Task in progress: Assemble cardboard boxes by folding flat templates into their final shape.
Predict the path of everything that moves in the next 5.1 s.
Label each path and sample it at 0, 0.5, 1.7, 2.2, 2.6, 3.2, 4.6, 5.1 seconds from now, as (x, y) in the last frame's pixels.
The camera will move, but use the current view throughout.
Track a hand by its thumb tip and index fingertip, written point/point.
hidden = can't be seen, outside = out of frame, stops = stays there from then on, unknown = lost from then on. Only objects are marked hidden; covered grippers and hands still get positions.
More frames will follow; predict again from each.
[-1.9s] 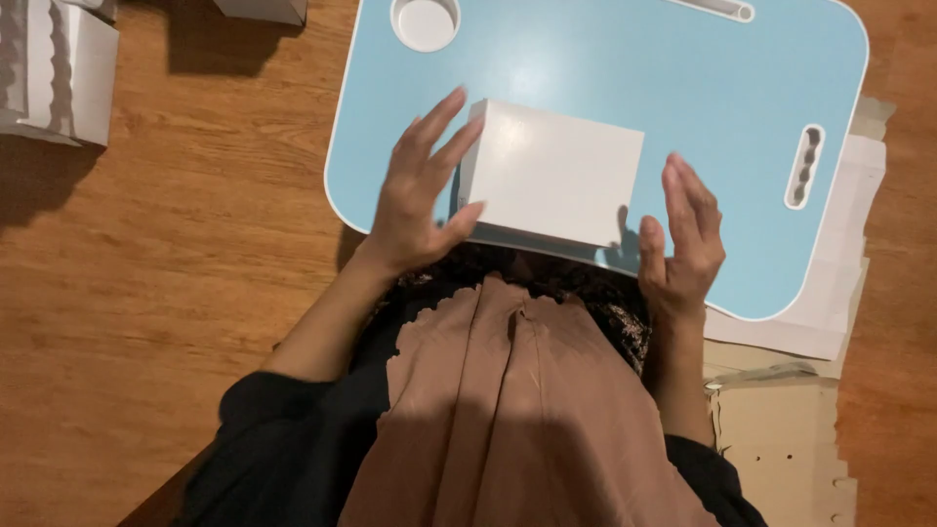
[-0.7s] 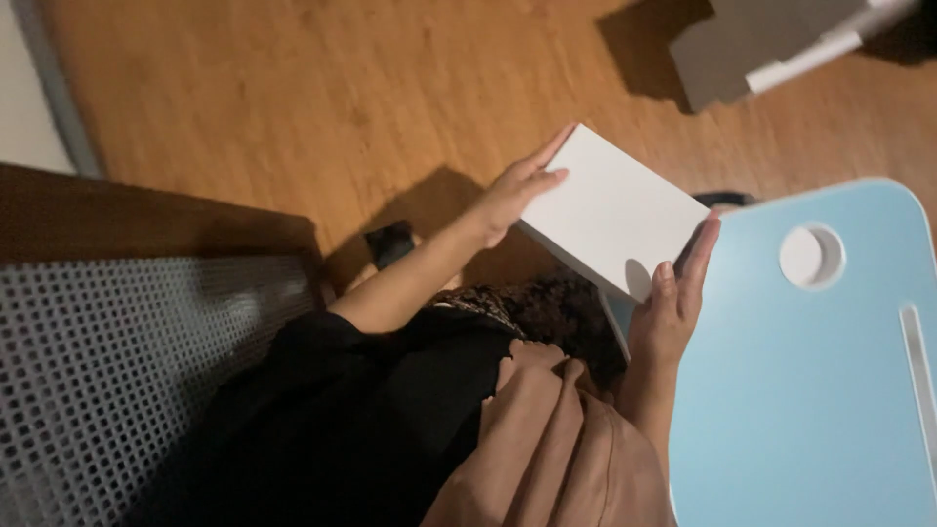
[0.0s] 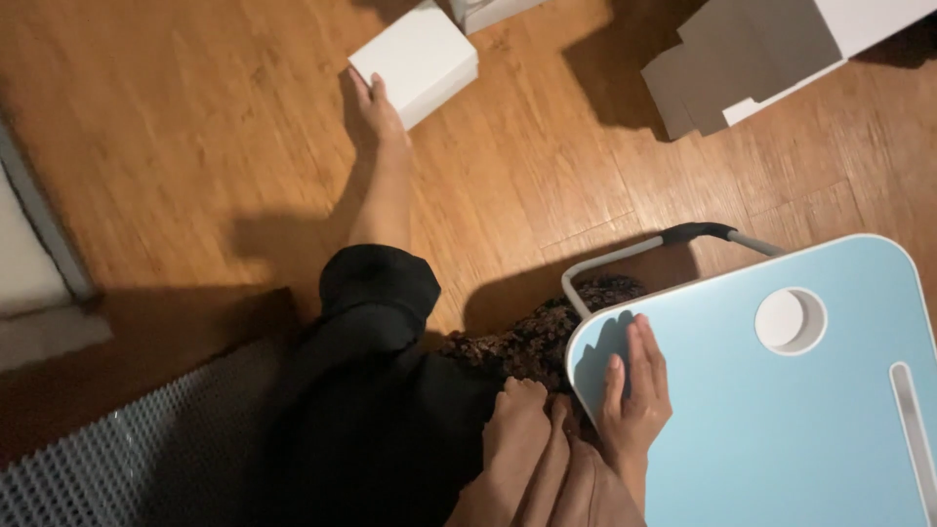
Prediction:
assembled white cardboard box: (414, 64) (82, 314) stops
white and tan cardboard box template: (840, 285) (840, 285) (840, 285) (840, 285) (840, 285) (838, 275) outside (608, 200)
left hand: (373, 71)/(347, 64) (378, 73)/(332, 69) (518, 201)/(529, 161) (597, 206)/(611, 163) (606, 193)/(617, 148) (601, 187)/(614, 141) (582, 202)/(604, 148) (446, 109)/(409, 21)
right hand: (621, 358)/(630, 329) (604, 349)/(603, 323) (590, 245)/(598, 210) (831, 292)/(851, 277) (701, 292)/(755, 268) (717, 274)/(743, 257) outside (722, 199)/(719, 193)

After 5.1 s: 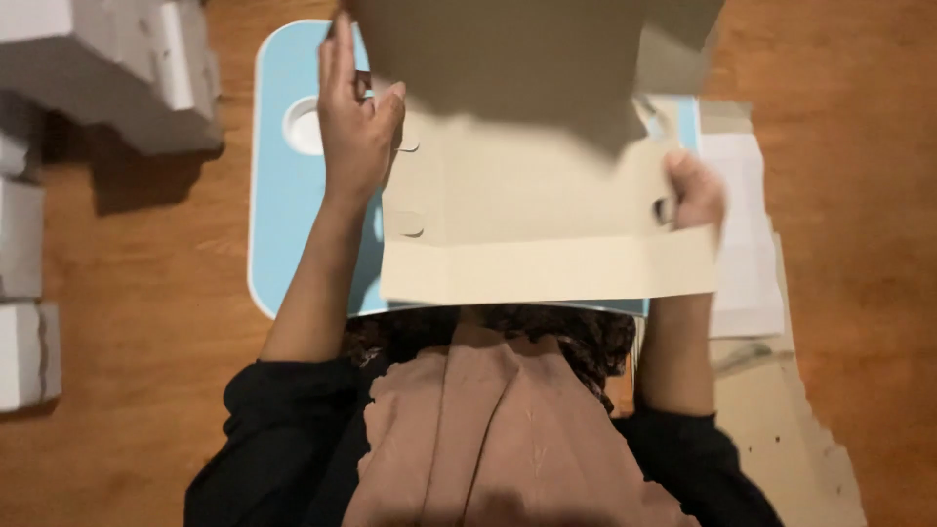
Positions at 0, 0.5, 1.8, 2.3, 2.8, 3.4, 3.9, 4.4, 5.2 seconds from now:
white and tan cardboard box template: (534, 146) (453, 140) (465, 126) (496, 98) (512, 93) (497, 82) (492, 98) (461, 118) (469, 105)
left hand: (391, 94)/(341, 10) (384, 84)/(354, 25) (412, 257)/(410, 239) (396, 219)/(430, 162) (478, 192)/(495, 152) (505, 257)/(504, 192) (451, 273)/(442, 197) (396, 271)/(400, 249) (383, 125)/(359, 93)
right hand: (677, 158)/(675, 155) (654, 108)/(660, 78) (583, 256)/(582, 239) (590, 195)/(619, 162) (598, 200)/(590, 184) (477, 254)/(504, 179) (549, 301)/(569, 224) (593, 264)/(590, 257) (598, 114)/(616, 88)

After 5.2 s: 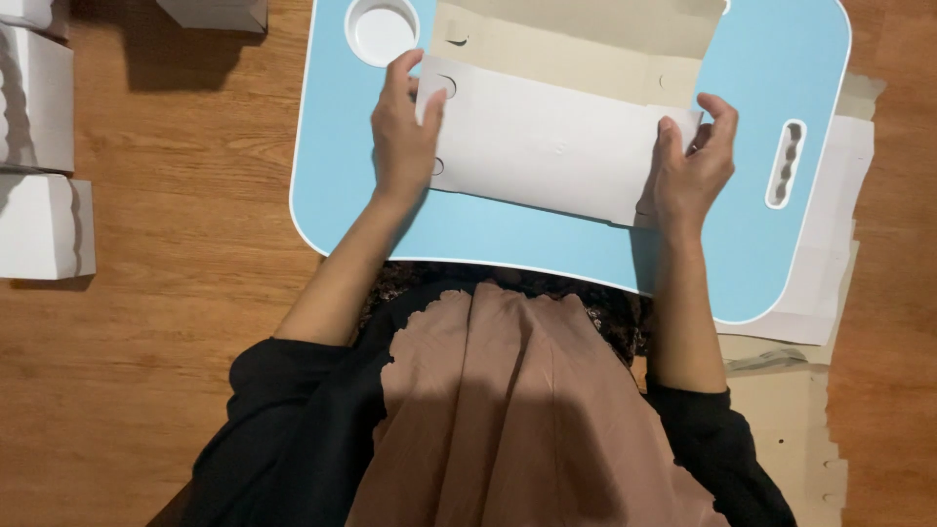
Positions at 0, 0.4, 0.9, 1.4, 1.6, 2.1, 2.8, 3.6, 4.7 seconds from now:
left hand: (441, 95)/(422, 55) (552, 176)/(569, 117) (554, 177)/(562, 108) (555, 176)/(561, 106) (554, 168)/(556, 102) (544, 102)/(535, 33) (522, 76)/(514, 13) (521, 44)/outside (530, 111)/(531, 49)
right hand: (673, 125)/(699, 102) (622, 131)/(636, 97) (595, 42)/outside (605, 28)/(609, 22) (580, 75)/(584, 84) (573, 96)/(598, 43) (587, 85)/(624, 40) (644, 72)/(689, 34) (565, 113)/(596, 65)

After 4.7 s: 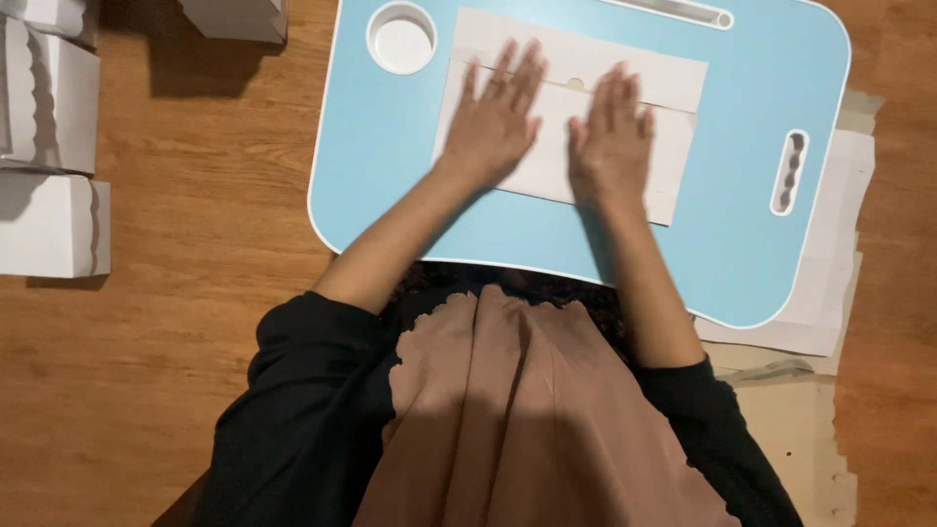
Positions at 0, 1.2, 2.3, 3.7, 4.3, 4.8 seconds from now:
white and tan cardboard box template: (568, 120) (547, 174) (555, 136) (559, 141) stops
left hand: (542, 117)/(545, 58) (458, 173)/(470, 108) (450, 242)/(441, 212) (494, 279)/(512, 247) (507, 256)/(545, 242) (508, 258)/(543, 240)
right hand: (576, 120)/(606, 74) (666, 175)/(683, 173) (637, 276)/(652, 263) (576, 280)/(570, 261) (702, 221)/(723, 194) (660, 187)/(679, 151)

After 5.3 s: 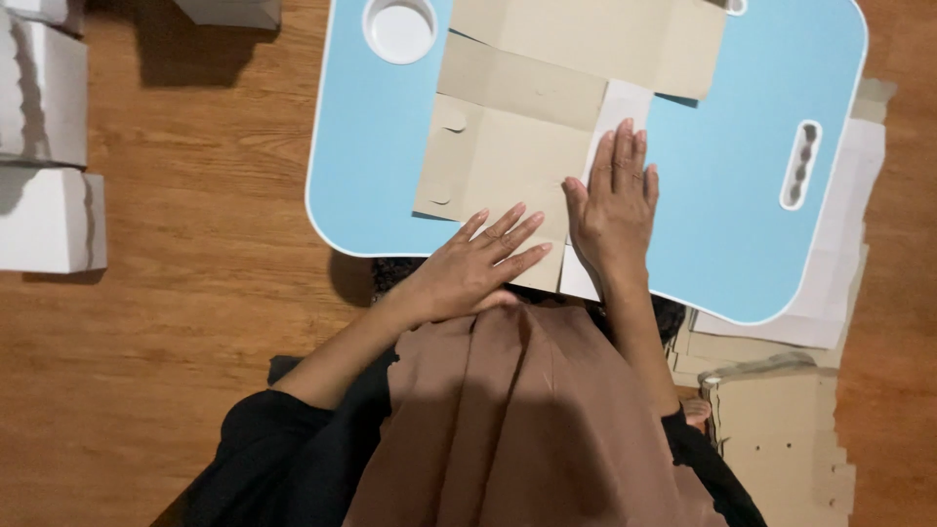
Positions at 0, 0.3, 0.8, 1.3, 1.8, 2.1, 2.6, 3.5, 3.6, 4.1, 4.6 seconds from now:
white and tan cardboard box template: (549, 117) (548, 115) (562, 114) (569, 110) (569, 121) (560, 124) (551, 128) (562, 131) (561, 129) (567, 121) (567, 132)
left hand: (517, 293)/(548, 244) (393, 154)/(391, 102) (493, 130)/(502, 73) (558, 172)/(566, 109) (549, 198)/(558, 137) (554, 199)/(558, 138) (424, 4)/outside (575, 3)/outside outside outside (536, 210)/(522, 144)
right hand: (564, 183)/(607, 136) (573, 182)/(611, 136) (575, 181)/(610, 136) (561, 168)/(600, 116) (695, 66)/(726, 41) (683, 34)/(682, 6) (571, 63)/(611, 20) outside outside outside (574, 212)/(609, 149)

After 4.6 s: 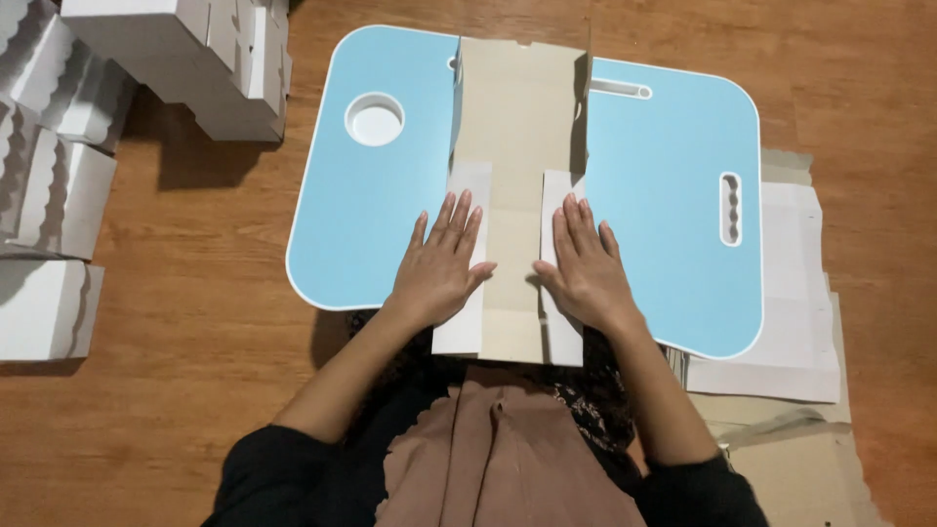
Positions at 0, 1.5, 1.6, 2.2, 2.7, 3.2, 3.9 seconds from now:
white and tan cardboard box template: (515, 198) (513, 218) (509, 220) (506, 219) (502, 210) stops
left hand: (495, 264)/(478, 211) (450, 351)/(456, 335) (448, 347)/(454, 338) (418, 308)/(427, 287) (525, 350)/(522, 329) (542, 345)/(543, 319) (542, 341)/(541, 319)
right hand: (531, 266)/(557, 212) (559, 366)/(557, 339) (559, 360)/(555, 338) (575, 328)/(574, 331) (561, 318)/(559, 312) (558, 324)/(556, 308) (559, 324)/(579, 297)

